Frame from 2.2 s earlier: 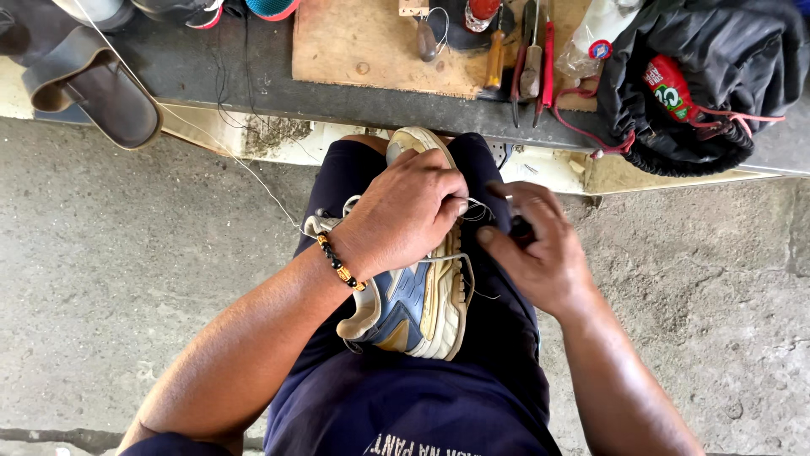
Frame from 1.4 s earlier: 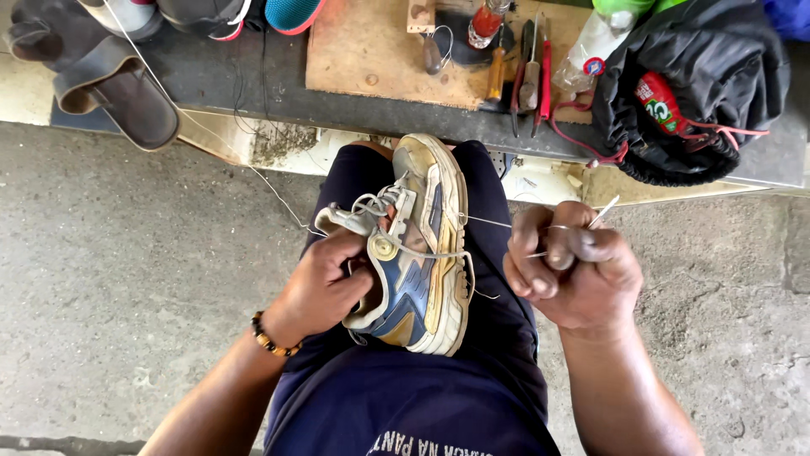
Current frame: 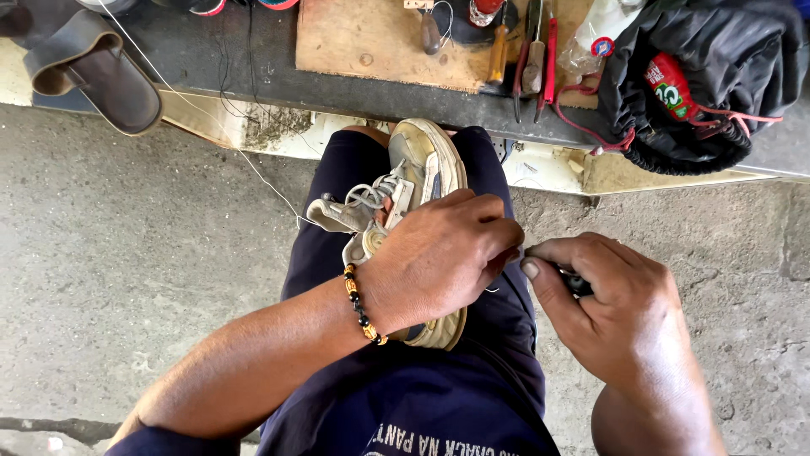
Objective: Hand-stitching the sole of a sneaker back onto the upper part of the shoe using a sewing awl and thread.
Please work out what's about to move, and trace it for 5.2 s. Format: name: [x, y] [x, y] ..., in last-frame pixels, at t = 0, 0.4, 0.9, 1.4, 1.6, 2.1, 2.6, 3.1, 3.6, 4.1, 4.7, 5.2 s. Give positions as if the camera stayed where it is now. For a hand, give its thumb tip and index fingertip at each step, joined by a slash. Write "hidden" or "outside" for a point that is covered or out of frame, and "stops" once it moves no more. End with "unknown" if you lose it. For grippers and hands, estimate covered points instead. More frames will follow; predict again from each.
worn white and blue sneaker: [408, 209] [412, 256] [410, 255] [413, 254] [412, 253] [410, 249] [412, 250] [415, 246] [415, 243] [418, 250] [416, 249] [414, 244]
red-handled sewing awl: [572, 281] [496, 235] [487, 216] [494, 242] [501, 248] [497, 233] [483, 222] [491, 221] [494, 207] [496, 228] [479, 221] [489, 201]
white stitching thread: [516, 252] [468, 163] [472, 169] [473, 169] [471, 169] [450, 162] [450, 179] [447, 186] [452, 183] [447, 201] [440, 202] [443, 164]
left hand: [514, 252]/[501, 252] [462, 169]/[457, 180] [456, 178]/[457, 189] [452, 172]/[461, 178] [453, 172]/[460, 176] [443, 160]/[448, 162] [440, 180]/[445, 188] [434, 187]/[436, 195] [432, 177]/[438, 189] [428, 205]/[426, 217] [429, 209]/[427, 222] [439, 174]/[438, 188]
right hand: [538, 264]/[537, 259] [483, 244]/[475, 215] [469, 221]/[468, 211] [475, 240]/[474, 219] [484, 241]/[482, 223] [482, 232]/[479, 212] [462, 219]/[463, 200] [474, 219]/[472, 198] [482, 200]/[476, 177] [476, 223]/[471, 203] [460, 216]/[455, 210] [463, 208]/[466, 180]

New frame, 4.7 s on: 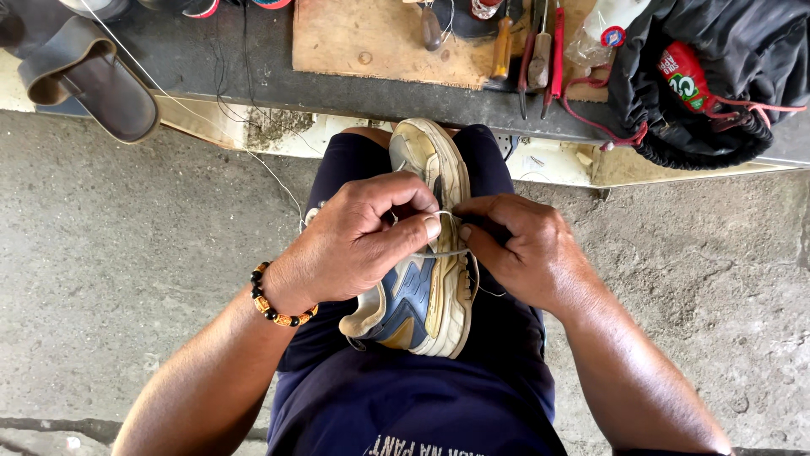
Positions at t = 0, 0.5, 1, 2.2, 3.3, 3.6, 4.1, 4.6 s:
red-handled sewing awl: [486, 228] [495, 205] [491, 209] [503, 200] [489, 226] [487, 227] [500, 221] [507, 213]
white stitching thread: [444, 213] [447, 172] [479, 167] [480, 179] [475, 178] [478, 187] [475, 196] [473, 196]
left hand: [434, 220]/[431, 233] [443, 184]/[442, 197] [478, 180]/[472, 191] [449, 192]/[444, 197] [442, 187]/[442, 193] [432, 182]/[442, 186] [455, 217]/[452, 206] [453, 207]/[447, 210]
right hand: [465, 223]/[461, 217] [469, 214]/[472, 185] [453, 212]/[464, 204] [491, 198]/[490, 189] [464, 227]/[468, 200] [486, 235]/[469, 216] [489, 221]/[484, 204] [496, 213]/[495, 194]

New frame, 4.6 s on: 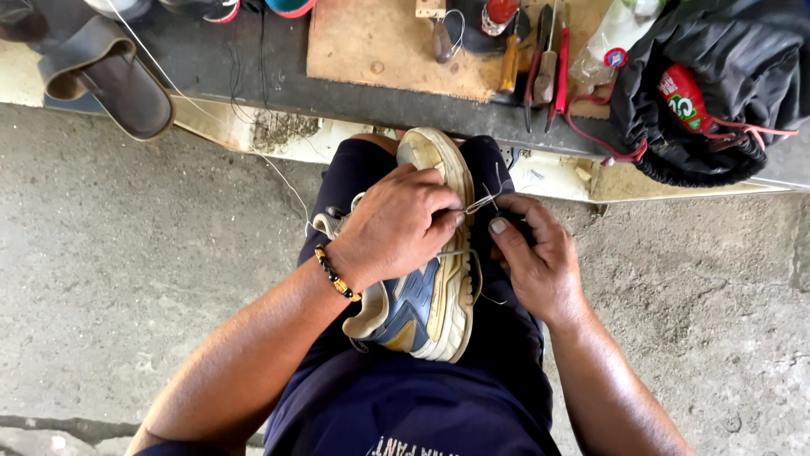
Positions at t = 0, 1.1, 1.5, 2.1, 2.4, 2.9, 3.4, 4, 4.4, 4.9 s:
worn white and blue sneaker: [423, 271] [425, 266] [428, 264] [425, 262] [424, 261] [422, 258] [436, 270] [419, 248] stops
red-handled sewing awl: [510, 222] [503, 245] [493, 221] [500, 221] [500, 222] [529, 200] [523, 230] [484, 224] [534, 220] [515, 245]
white stitching thread: [478, 204] [482, 204] [472, 202] [477, 196] [478, 205] [485, 173] [490, 227] [458, 218] [481, 226] [469, 219]
left hand: [459, 214]/[452, 216] [461, 184]/[457, 194] [458, 186]/[451, 196] [473, 206]/[466, 223] [484, 208]/[470, 228] [459, 158]/[467, 152] [443, 249]/[464, 228] [345, 235]/[343, 205] [370, 271]/[376, 261] [388, 273]/[387, 260]
right hand: [500, 222]/[499, 203] [486, 255]/[487, 239] [468, 224]/[473, 197] [474, 224]/[476, 205] [475, 223]/[477, 207] [496, 199]/[501, 190] [510, 230]/[505, 210] [464, 223]/[468, 210] [515, 213]/[510, 212] [496, 241]/[494, 218]

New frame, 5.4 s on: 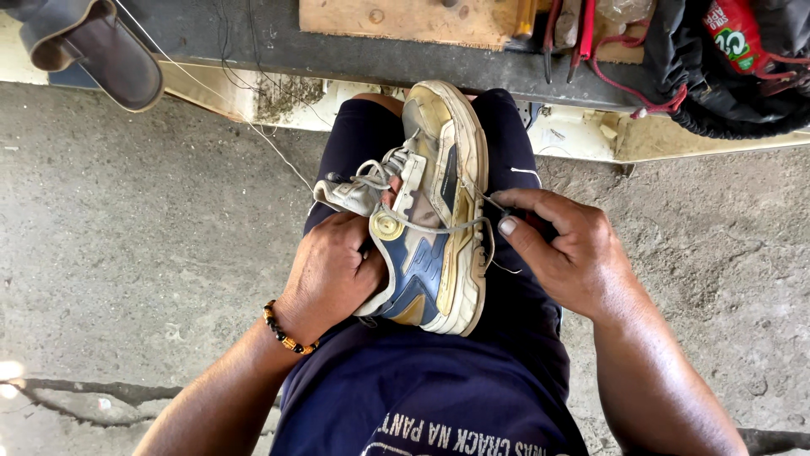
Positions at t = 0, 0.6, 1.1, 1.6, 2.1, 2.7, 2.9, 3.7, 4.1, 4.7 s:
red-handled sewing awl: [524, 219] [514, 201] [516, 195] [526, 204] [526, 206] [522, 196] [524, 213] [515, 212] [518, 206] [506, 208]
left hand: [382, 244]/[377, 246] [406, 235]/[402, 220] [410, 221]/[408, 204] [412, 223]/[408, 204] [413, 226]/[409, 204] [411, 226]/[405, 203] [414, 226]/[408, 203] [417, 232]/[410, 189] [427, 230]/[417, 191] [422, 226]/[419, 203]
right hand: [502, 214]/[495, 191] [489, 207]/[490, 181] [518, 196]/[501, 178] [502, 206]/[499, 179] [504, 210]/[498, 187] [503, 193]/[500, 175] [503, 213]/[498, 186] [491, 212]/[486, 186] [496, 210]/[496, 194] [464, 224]/[487, 213]

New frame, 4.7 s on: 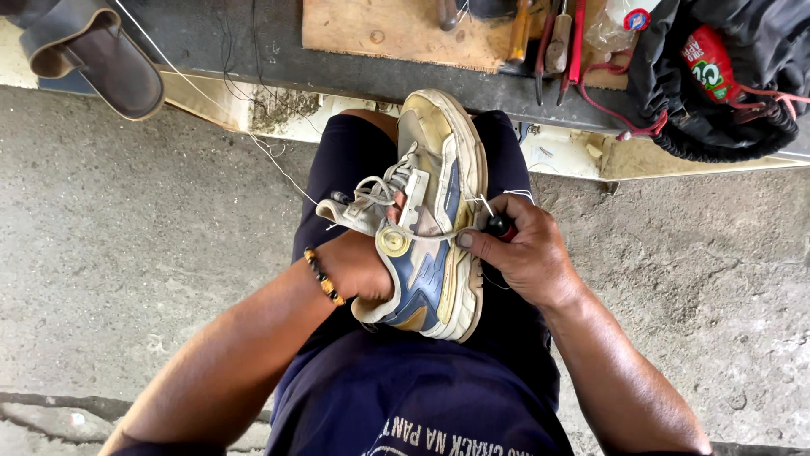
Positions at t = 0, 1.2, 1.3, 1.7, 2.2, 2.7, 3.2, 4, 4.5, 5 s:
red-handled sewing awl: [499, 224] [512, 237] [519, 229] [514, 195] [544, 222] [525, 233] [523, 234] [514, 229] [507, 227] [505, 226]
white stitching thread: [476, 200] [469, 216] [480, 211] [488, 186] [486, 193] [485, 202] [479, 206] [472, 208] stops
left hand: [418, 241]/[415, 218] [368, 270]/[371, 258] [352, 260]/[360, 260] [365, 275]/[370, 265] [326, 231]/[318, 199] [372, 270]/[364, 272] [389, 262]/[406, 203] [394, 257]/[392, 254] [404, 251]/[411, 225] [416, 252]/[422, 197]
right hand: [458, 239]/[480, 228] [491, 240]/[483, 222] [498, 226]/[497, 206] [514, 201]/[508, 188] [527, 223]/[519, 201] [513, 239]/[504, 208] [503, 238]/[495, 215] [492, 230]/[486, 209] stops

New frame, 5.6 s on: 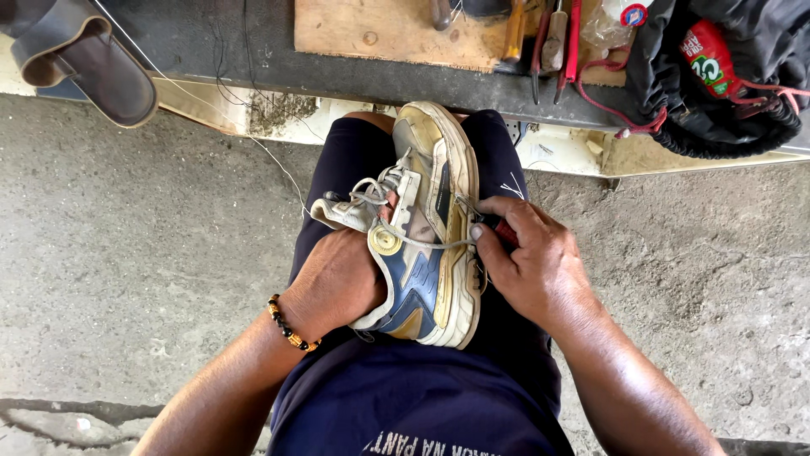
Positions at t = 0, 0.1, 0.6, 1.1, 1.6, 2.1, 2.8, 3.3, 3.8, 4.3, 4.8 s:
left hand: [412, 252]/[415, 208] [411, 252]/[414, 210] [409, 252]/[412, 212] [409, 252]/[411, 215] [407, 252]/[409, 220] [407, 255]/[407, 224] [406, 256]/[406, 231] [403, 256]/[401, 234] [397, 257]/[396, 240] [390, 258]/[390, 245] [386, 260]/[386, 251]

